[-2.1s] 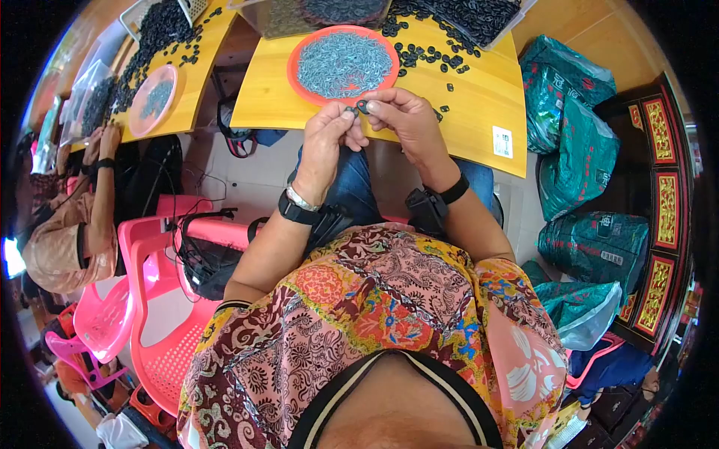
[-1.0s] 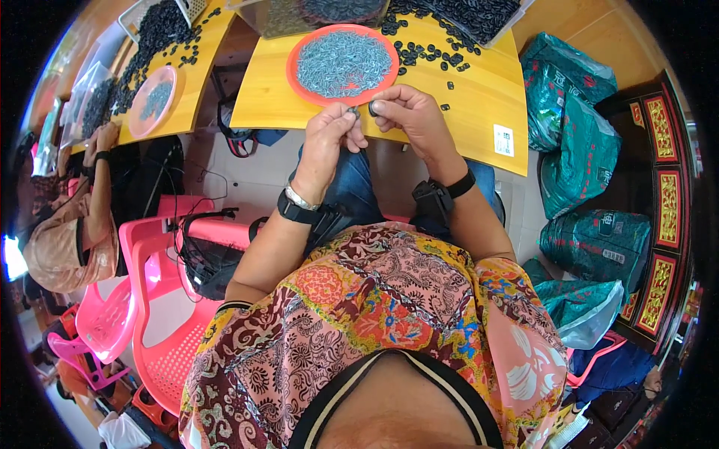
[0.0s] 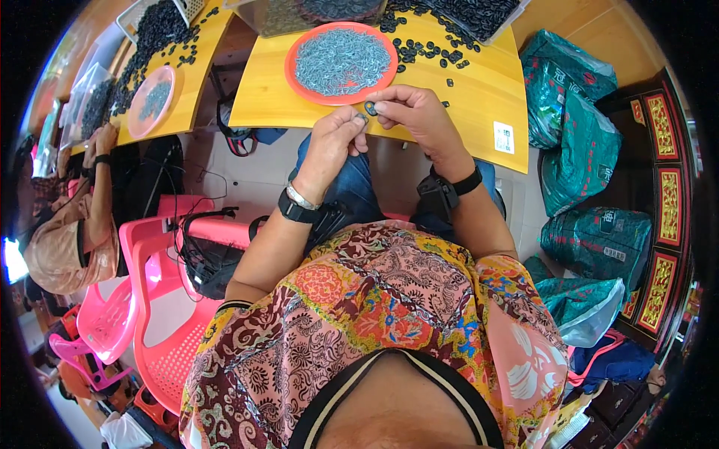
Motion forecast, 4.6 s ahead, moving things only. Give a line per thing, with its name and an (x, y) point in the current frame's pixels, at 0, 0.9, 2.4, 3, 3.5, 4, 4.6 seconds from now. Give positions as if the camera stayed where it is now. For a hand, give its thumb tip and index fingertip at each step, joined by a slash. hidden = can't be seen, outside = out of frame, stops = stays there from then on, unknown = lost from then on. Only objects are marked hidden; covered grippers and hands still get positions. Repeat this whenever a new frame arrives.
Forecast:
left hand: (358, 120)/(362, 130) (355, 117)/(363, 129) (361, 120)/(358, 124) (366, 120)/(361, 122) (366, 120)/(360, 122) (353, 111)/(362, 121) (336, 104)/(341, 115)
right hand: (379, 104)/(370, 100) (366, 127)/(358, 106) (359, 12)/outside (432, 85)/(434, 81) (425, 81)/(428, 77) (358, 104)/(355, 101) (352, 81)/(352, 81)

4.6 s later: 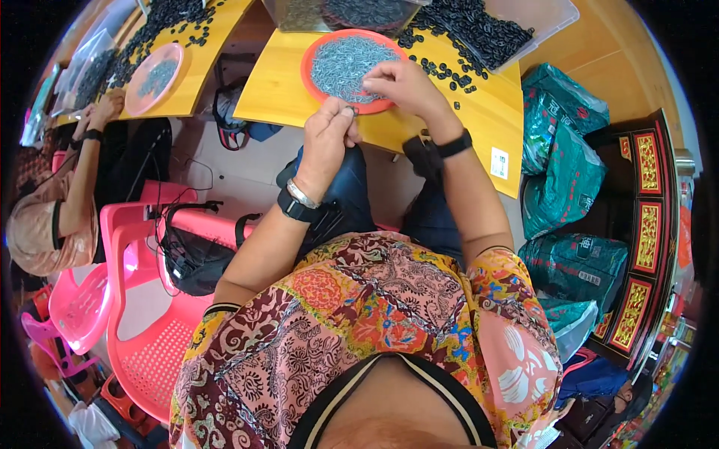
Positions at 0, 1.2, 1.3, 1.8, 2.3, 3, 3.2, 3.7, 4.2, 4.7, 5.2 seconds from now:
small black plastic insert: (354, 111) (369, 113) (372, 115) (366, 116) (363, 114) (364, 112) (366, 113) (364, 111) (365, 112) (365, 113) (373, 116)
small metal spring: hidden (385, 94) (384, 104) (378, 111) hidden hidden hidden hidden hidden hidden hidden
left hand: (349, 111)/(353, 123) (363, 113)/(367, 123) (365, 114)/(368, 124) (365, 119)/(367, 128) (361, 119)/(363, 127) (362, 116)/(364, 125) (363, 116)/(364, 125) (362, 115)/(364, 125) (362, 115)/(364, 124) (363, 116)/(365, 126) (367, 119)/(369, 129)
right hand: (366, 91)/(365, 90) (392, 99)/(390, 96) (391, 108)/(389, 105) (388, 110)/(384, 112) (384, 84)/(381, 76) (358, 82)/(360, 82) (372, 74)/(370, 78) (362, 83)/(364, 82) (379, 69)/(374, 66) (374, 70)/(373, 68) (368, 87)/(370, 88)

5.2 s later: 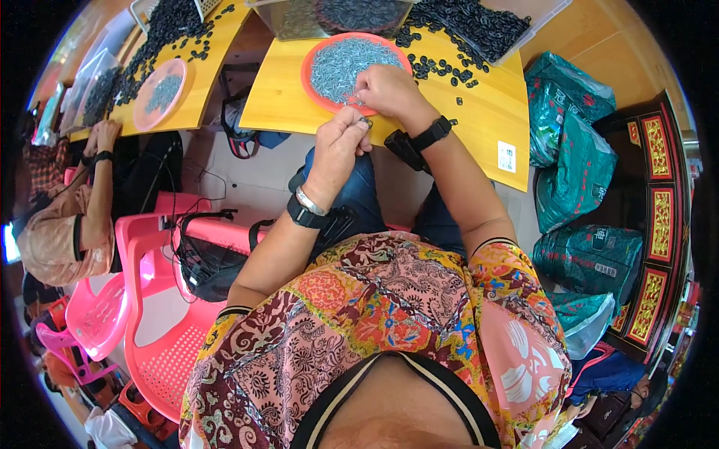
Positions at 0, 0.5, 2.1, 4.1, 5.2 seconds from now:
right hand: (362, 93)/(364, 94) (355, 92)/(358, 90) (353, 86)/(356, 85) (365, 72)/(361, 70) (374, 76)/(364, 71)

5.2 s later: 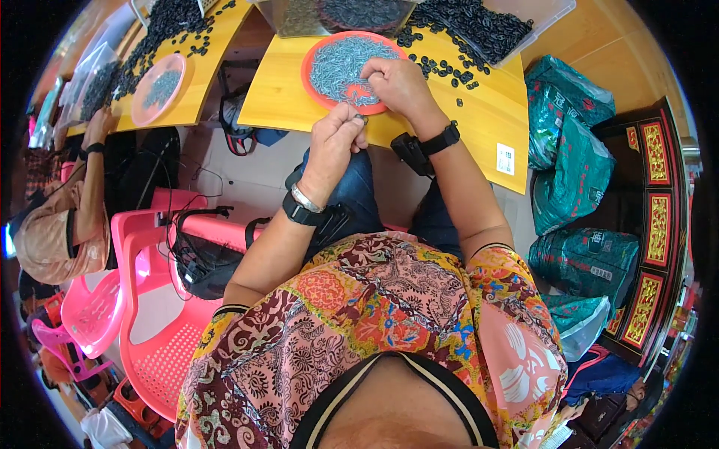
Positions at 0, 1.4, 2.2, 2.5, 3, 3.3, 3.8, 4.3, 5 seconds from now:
small black plastic insert: (359, 118) (363, 118) (364, 118) (365, 118) (379, 129) (388, 134) (372, 120) (366, 119) (369, 125)
small metal spring: hidden hidden hidden hidden hidden hidden (381, 92) (377, 105) (371, 116)
right hand: (375, 77)/(365, 71) (367, 76)/(368, 73) (366, 83)/(366, 77) (372, 81)/(366, 74) (380, 74)/(376, 69) (375, 72)/(371, 64) (384, 86)/(380, 88) (383, 104)/(380, 108) (377, 113)/(379, 119)

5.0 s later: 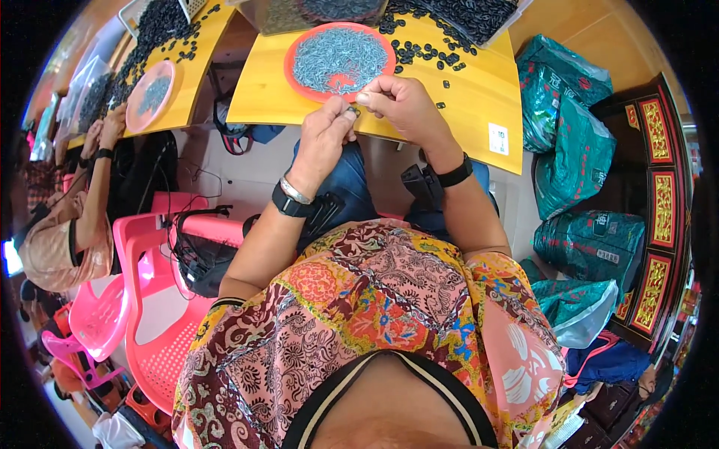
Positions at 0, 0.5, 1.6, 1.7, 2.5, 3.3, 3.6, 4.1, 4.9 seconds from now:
black oval plastic cap: hidden hidden hidden hidden hidden hidden (404, 71) (394, 74) (357, 111)
right hand: (360, 99)/(363, 105) (359, 101)/(362, 105) (421, 88)/(418, 87) (428, 91)/(426, 89) (415, 56)/(412, 47) (414, 96)/(409, 88) (409, 79)/(407, 79) (403, 74)/(397, 77) (363, 112)/(355, 106)

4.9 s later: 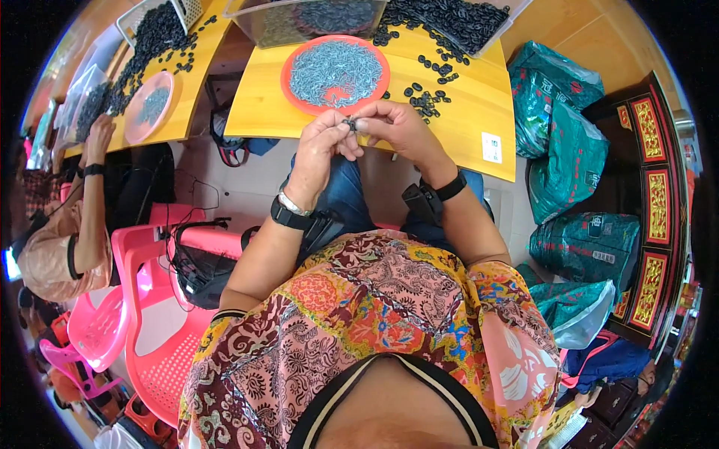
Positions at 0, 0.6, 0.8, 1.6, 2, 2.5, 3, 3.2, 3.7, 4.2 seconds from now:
small black plastic insert: (347, 121) (351, 126) (352, 127) (355, 130) (355, 129) (357, 128) (355, 126) (355, 126) (358, 125) (365, 130)
left hand: (343, 125)/(348, 132) (348, 128)/(350, 136) (349, 128)/(351, 136) (354, 133)/(354, 141) (354, 132)/(355, 141) (355, 131)/(358, 138) (352, 130)/(354, 140) (353, 132)/(355, 139) (353, 131)/(353, 142) (359, 138)/(357, 136)
right hand: (360, 124)/(351, 119) (374, 113)/(361, 107) (373, 114)/(359, 107) (369, 120)/(362, 115) (366, 124)/(358, 119) (365, 132)/(358, 114) (371, 127)/(361, 114) (371, 127)/(361, 115) (364, 134)/(357, 116) (370, 143)/(361, 120)

